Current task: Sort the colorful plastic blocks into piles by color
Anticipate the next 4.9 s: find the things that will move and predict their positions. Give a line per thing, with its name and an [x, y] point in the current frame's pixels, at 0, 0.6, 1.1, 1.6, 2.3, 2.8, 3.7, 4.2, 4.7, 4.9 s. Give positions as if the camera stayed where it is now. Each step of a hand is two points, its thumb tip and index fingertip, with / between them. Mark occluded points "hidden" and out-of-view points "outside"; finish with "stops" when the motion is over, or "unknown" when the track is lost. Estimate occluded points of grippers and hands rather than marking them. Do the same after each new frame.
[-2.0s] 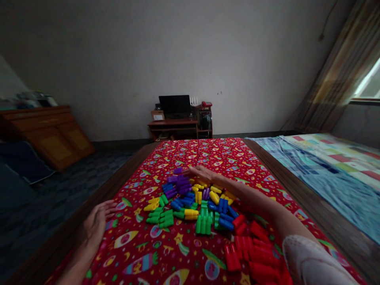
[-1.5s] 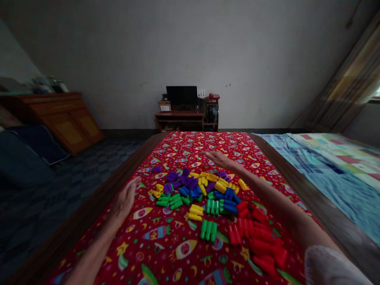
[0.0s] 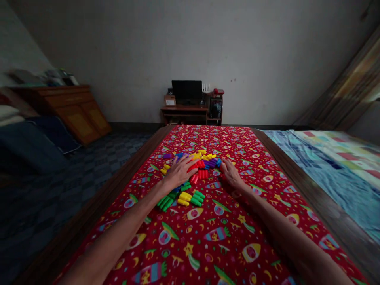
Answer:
green plastic block: [198, 198] [198, 198] [198, 198] [191, 202] stops
left hand: [196, 170]/[198, 162] [182, 171]/[176, 157] [179, 149]/[178, 150] [172, 198]/[175, 178] [176, 158]/[178, 156] [197, 148]/[199, 149] [181, 170]/[181, 160] [185, 147]/[188, 147] [205, 163]/[213, 158] [179, 205]/[176, 173]
right hand: [221, 163]/[218, 160] [184, 148]/[180, 149] [182, 153]/[180, 157] [189, 202]/[181, 180] [205, 166]/[202, 166] [212, 159]/[209, 158] [200, 145]/[202, 154] [227, 153]/[223, 155] [234, 151]/[219, 157] [236, 161]/[226, 161]

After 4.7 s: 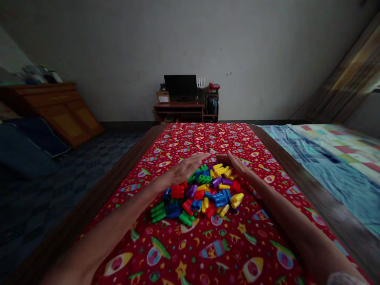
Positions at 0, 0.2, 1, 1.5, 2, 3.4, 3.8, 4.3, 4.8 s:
yellow plastic block: hidden hidden hidden hidden hidden [217, 163] [235, 158] [255, 151] [254, 152]
green plastic block: [158, 212] [160, 211] [190, 191] [187, 197] [182, 208] stops
left hand: [199, 167]/[208, 160] [172, 214]/[168, 178] [198, 159]/[199, 157] [218, 216]/[227, 197] [185, 168]/[186, 159] [180, 161]/[184, 156] [177, 164]/[179, 159] [178, 166]/[183, 164] [178, 167]/[184, 166]
right hand: [231, 152]/[216, 158] [234, 163]/[223, 162] [223, 215]/[218, 188] [236, 169]/[233, 162] [235, 155]/[230, 155] [262, 148]/[258, 155] [220, 158]/[221, 162] [258, 148]/[258, 148] [227, 176]/[230, 177]

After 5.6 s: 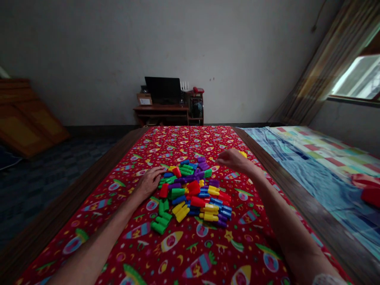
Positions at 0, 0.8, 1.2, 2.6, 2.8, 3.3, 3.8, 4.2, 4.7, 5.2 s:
yellow plastic block: [214, 190] [222, 170] hidden hidden hidden hidden hidden hidden hidden hidden
yellow plastic block: [172, 169] [172, 169] [172, 169] [172, 169] [172, 169] [172, 169] [172, 169] [174, 169] [172, 161] [181, 173]
yellow plastic block: hidden [187, 187] [187, 187] [187, 186] [199, 165] [231, 152] [236, 157] [232, 163] stops
yellow plastic block: hidden hidden hidden hidden [191, 183] [191, 183] [191, 183] [191, 183] [191, 182] [219, 166]
left hand: [160, 175]/[167, 173] [160, 174]/[167, 174] [160, 175]/[167, 174] [160, 176]/[168, 172] [161, 175]/[168, 172] [160, 175]/[167, 173] [161, 175]/[167, 173] [173, 172]/[177, 166] [173, 162]/[173, 162] [185, 173]/[183, 173]
right hand: [219, 164]/[221, 167] [225, 172]/[220, 172] [232, 154]/[233, 155] [187, 192]/[183, 185] [200, 170]/[197, 163] [231, 148]/[230, 156] [235, 151]/[235, 150] [202, 173]/[201, 176] [191, 187]/[185, 174] [216, 160]/[214, 164]

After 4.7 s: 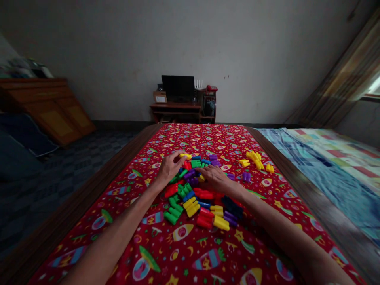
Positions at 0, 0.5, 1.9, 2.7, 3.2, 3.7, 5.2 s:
yellow plastic block: [221, 223] [221, 223] [221, 223] [221, 223] [221, 223] [221, 223] [213, 177]
yellow plastic block: [191, 207] [191, 207] [191, 207] [196, 200] [217, 170] hidden hidden
yellow plastic block: [185, 156] [194, 168] [201, 173] hidden hidden hidden hidden
yellow plastic block: [201, 178] [231, 164] hidden hidden hidden hidden hidden
left hand: [186, 157]/[186, 157] [197, 168]/[195, 168] [200, 175]/[197, 177] [193, 199]/[194, 198] [209, 177]/[210, 170] [220, 208]/[220, 205] [209, 181]/[208, 167]
right hand: [201, 183]/[196, 170] [229, 158]/[226, 162] [230, 156]/[225, 156] [260, 151]/[260, 153] [215, 166]/[212, 167] [262, 149]/[263, 150] [212, 174]/[206, 171]

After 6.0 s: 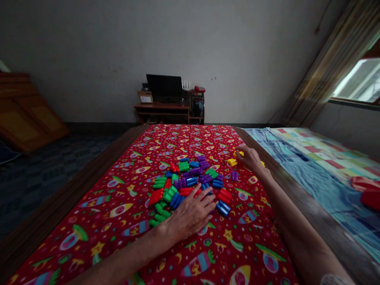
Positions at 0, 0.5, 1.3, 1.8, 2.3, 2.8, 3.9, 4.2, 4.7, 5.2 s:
purple plastic block: [202, 159] [202, 159] [202, 159] [202, 159] [202, 159] [200, 159] [215, 155] stops
purple plastic block: hidden hidden hidden hidden hidden [204, 179] [204, 179] [203, 176] [211, 170] [220, 163]
red plastic block: [224, 196] [224, 196] [224, 196] [224, 196] [216, 198] stops
left hand: [213, 215]/[217, 208] [213, 215]/[217, 207] [213, 214]/[217, 206] [182, 172]/[187, 169] [164, 165]/[171, 160] [163, 165]/[170, 162] [162, 164]/[168, 159] [166, 169]/[171, 162] [166, 168]/[171, 162] [170, 168]/[175, 162]
right hand: [237, 154]/[234, 152] [234, 159]/[231, 157] [240, 150]/[242, 146] [226, 155]/[221, 162] [195, 169]/[194, 163] [203, 161]/[200, 159] [215, 154]/[211, 152] [204, 181]/[201, 180] [209, 159]/[207, 158] [189, 177]/[188, 171]

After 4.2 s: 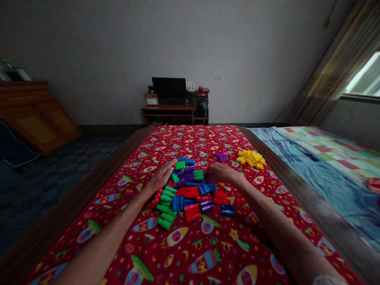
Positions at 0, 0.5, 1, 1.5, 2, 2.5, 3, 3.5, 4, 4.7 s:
purple plastic block: [208, 176] [216, 170] [225, 163] [225, 163] [225, 163] [225, 163] hidden hidden hidden hidden
purple plastic block: hidden hidden hidden [176, 162] [183, 164] [190, 167] [216, 164] hidden hidden hidden
purple plastic block: hidden hidden hidden hidden hidden hidden [182, 166] [197, 160] hidden hidden
purple plastic block: hidden hidden hidden hidden hidden hidden hidden [195, 168] [192, 169] [204, 156]
left hand: [173, 168]/[177, 162] [173, 168]/[177, 161] [176, 167]/[181, 162] [177, 164]/[176, 167] [182, 173]/[184, 171] [189, 170]/[185, 168] [184, 166]/[181, 164] [188, 168]/[187, 164] [186, 175]/[187, 173] [194, 183]/[197, 184]
right hand: [209, 181]/[207, 180] [214, 159]/[212, 158] [195, 176]/[194, 171] [192, 180]/[191, 180] [218, 154]/[217, 154] [191, 171]/[187, 168] [218, 152]/[218, 153] [202, 162]/[201, 167] [197, 165]/[194, 168] [208, 160]/[206, 162]

